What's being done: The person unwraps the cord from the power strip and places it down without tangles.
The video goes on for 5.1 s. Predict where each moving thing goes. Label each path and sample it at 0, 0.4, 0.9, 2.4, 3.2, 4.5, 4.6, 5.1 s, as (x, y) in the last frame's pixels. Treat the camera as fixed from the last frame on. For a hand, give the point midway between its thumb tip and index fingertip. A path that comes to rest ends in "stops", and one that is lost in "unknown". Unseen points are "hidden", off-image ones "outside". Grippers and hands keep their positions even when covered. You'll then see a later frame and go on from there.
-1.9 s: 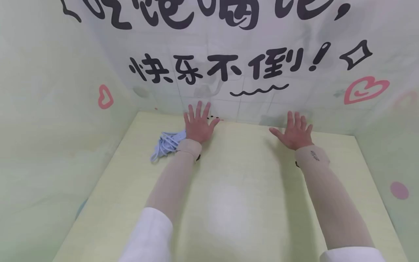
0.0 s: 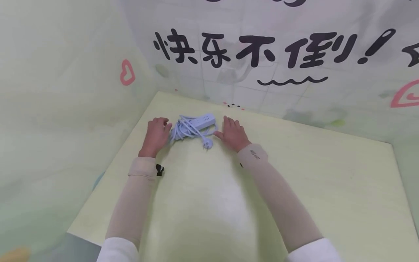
white power strip with cord: (194, 125) (195, 124) (192, 125) (197, 131) (208, 137) (254, 146) (254, 146) (253, 140)
left hand: (164, 121) (168, 129) (170, 135) (179, 137) (189, 140) (218, 142) (217, 141) (217, 137)
right hand: (214, 124) (206, 126) (201, 127) (211, 131) (224, 132) (266, 133) (265, 141) (253, 175)

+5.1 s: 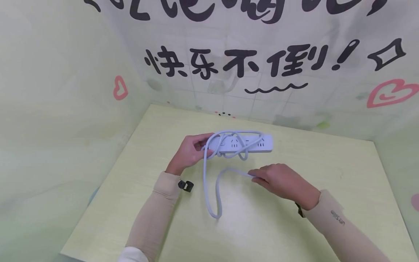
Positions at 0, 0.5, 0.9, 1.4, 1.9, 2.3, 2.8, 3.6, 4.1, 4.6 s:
white power strip with cord: (240, 143) (242, 148) (250, 159) (248, 160) (250, 165) (248, 160) (248, 159) (249, 153) (245, 152) (243, 149)
left hand: (209, 144) (214, 148) (219, 155) (215, 156) (219, 160) (217, 155) (218, 153) (219, 148) (216, 147) (212, 143)
right hand: (246, 178) (244, 163) (283, 83) (333, 85) (354, 106) (343, 137) (329, 160) (298, 137) (265, 155) (267, 156)

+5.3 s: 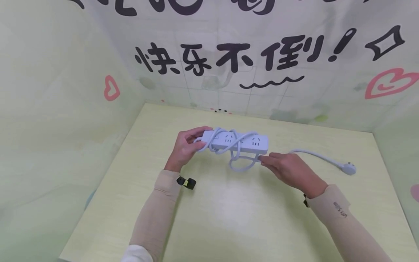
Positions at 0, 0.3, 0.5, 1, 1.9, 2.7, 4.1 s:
white power strip with cord: (235, 141) (234, 138) (233, 137) (227, 133) (236, 144) (232, 136) (239, 148)
left hand: (203, 137) (202, 134) (201, 133) (197, 130) (203, 138) (201, 135) (207, 143)
right hand: (255, 164) (254, 170) (251, 177) (253, 186) (255, 147) (254, 152) (282, 131)

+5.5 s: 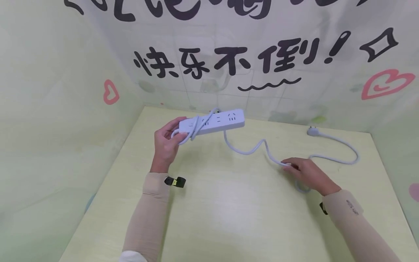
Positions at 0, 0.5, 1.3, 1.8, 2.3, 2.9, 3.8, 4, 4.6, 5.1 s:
white power strip with cord: (212, 122) (217, 125) (240, 135) (241, 142) (241, 150) (233, 136) (245, 148) (245, 157) (220, 135) (207, 120)
left hand: (181, 127) (186, 128) (206, 133) (208, 137) (211, 143) (204, 135) (210, 142) (212, 148) (195, 136) (187, 131)
right hand: (276, 166) (291, 152) (237, 160) (243, 157) (269, 139) (256, 177) (263, 145) (270, 138) (297, 133) (285, 151)

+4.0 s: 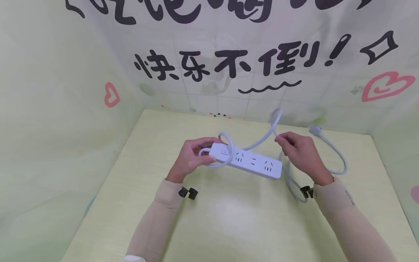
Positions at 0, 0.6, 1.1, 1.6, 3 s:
white power strip with cord: (245, 160) (221, 138) (207, 122) (227, 140) hidden
left hand: (212, 150) (195, 138) (187, 133) (202, 145) unknown
right hand: (270, 141) (297, 136) (285, 154) (279, 158) unknown

